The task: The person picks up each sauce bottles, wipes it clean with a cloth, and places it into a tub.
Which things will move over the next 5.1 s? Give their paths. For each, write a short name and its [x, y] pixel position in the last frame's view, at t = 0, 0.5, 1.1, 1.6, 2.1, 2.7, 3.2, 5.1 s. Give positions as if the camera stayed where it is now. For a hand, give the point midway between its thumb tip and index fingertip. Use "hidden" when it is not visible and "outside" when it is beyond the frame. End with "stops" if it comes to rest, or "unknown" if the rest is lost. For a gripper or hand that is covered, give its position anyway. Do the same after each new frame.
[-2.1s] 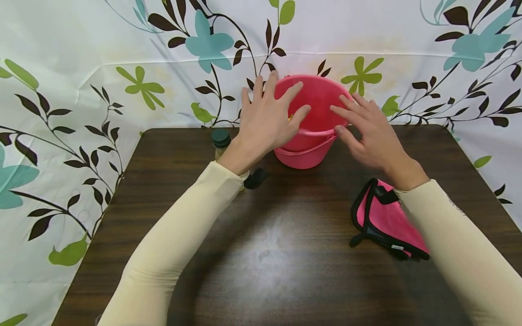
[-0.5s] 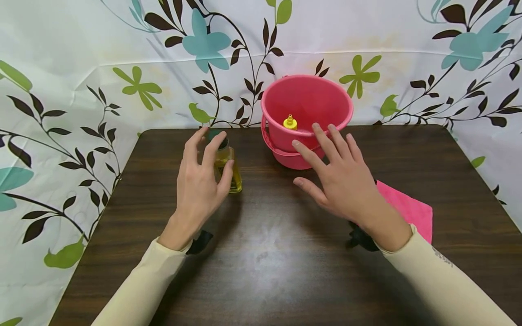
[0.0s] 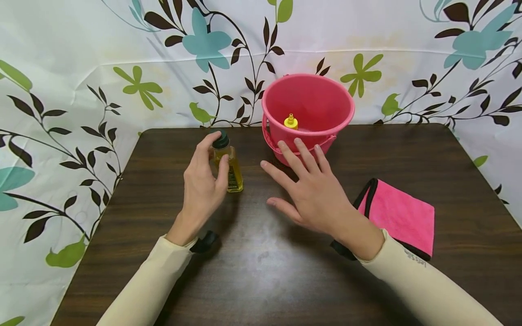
small oil bottle with green cap: [229, 165] [229, 166] [255, 174] [289, 188] [296, 191] stops
left hand: [213, 145] [212, 145] [240, 159] [281, 177] [290, 183] stops
right hand: [259, 183] [254, 189] [284, 186] [319, 189] [341, 193] [359, 194] [352, 209] unknown

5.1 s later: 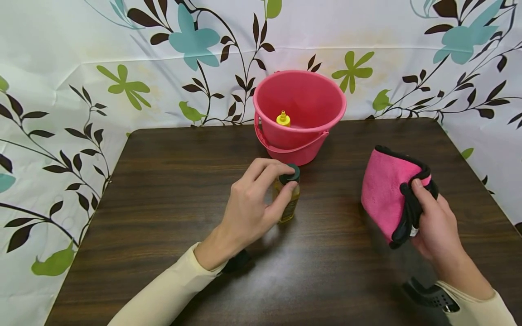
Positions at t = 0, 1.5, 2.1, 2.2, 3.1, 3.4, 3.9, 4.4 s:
pink cloth with black trim: hidden hidden [294, 192] [292, 192] [294, 190] [293, 194] [292, 204] [293, 214]

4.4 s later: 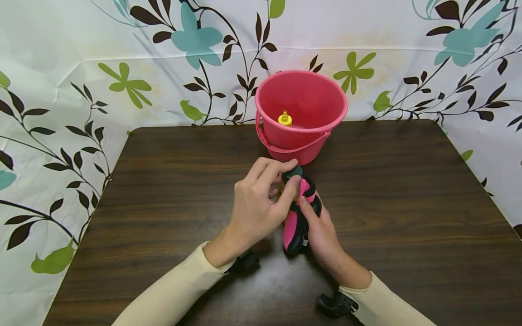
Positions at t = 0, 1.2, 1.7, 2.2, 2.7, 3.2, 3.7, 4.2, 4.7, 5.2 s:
pink cloth with black trim: [299, 213] [301, 215] [302, 211] [306, 197] [319, 180] [322, 184] [322, 187] [317, 193] [302, 195] [301, 200]
right hand: [291, 192] [289, 190] [292, 183] [298, 170] [321, 153] [322, 156] [323, 160] [314, 166] [294, 168] [291, 178]

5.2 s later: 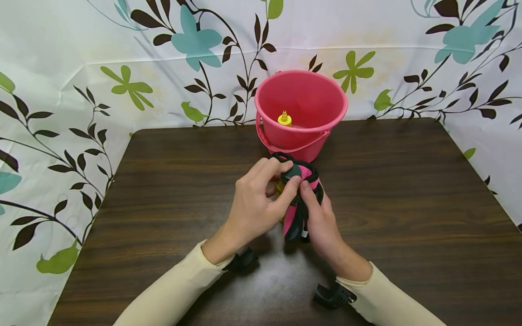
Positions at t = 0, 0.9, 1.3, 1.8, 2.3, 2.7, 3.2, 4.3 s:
pink cloth with black trim: [300, 199] [301, 214] [302, 216] [302, 212] [305, 192] [317, 175] [319, 181] [315, 195]
right hand: [291, 178] [290, 194] [289, 197] [292, 185] [300, 169] [319, 152] [321, 156] [313, 177]

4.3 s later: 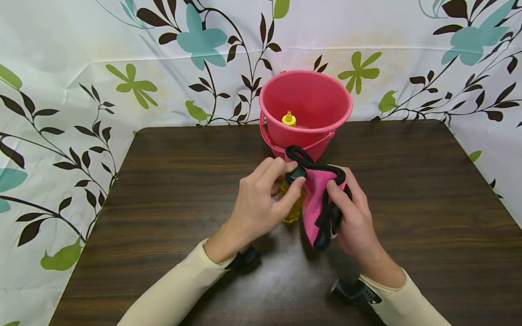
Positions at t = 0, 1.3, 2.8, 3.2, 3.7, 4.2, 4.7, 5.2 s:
pink cloth with black trim: [320, 196] [306, 198] [300, 219] [302, 217] [306, 212] [313, 198] [328, 182] [325, 185]
right hand: [318, 178] [296, 171] [294, 190] [296, 189] [300, 182] [310, 163] [332, 151] [326, 156]

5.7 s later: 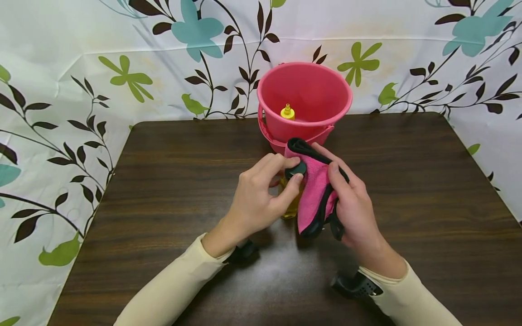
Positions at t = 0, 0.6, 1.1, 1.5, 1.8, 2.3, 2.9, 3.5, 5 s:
pink cloth with black trim: [316, 187] [305, 190] [303, 194] [299, 205] [298, 208] [298, 210] [302, 208] [310, 190] [318, 182]
right hand: [314, 153] [294, 161] [294, 176] [292, 185] [291, 185] [290, 182] [293, 178] [304, 157] [316, 150]

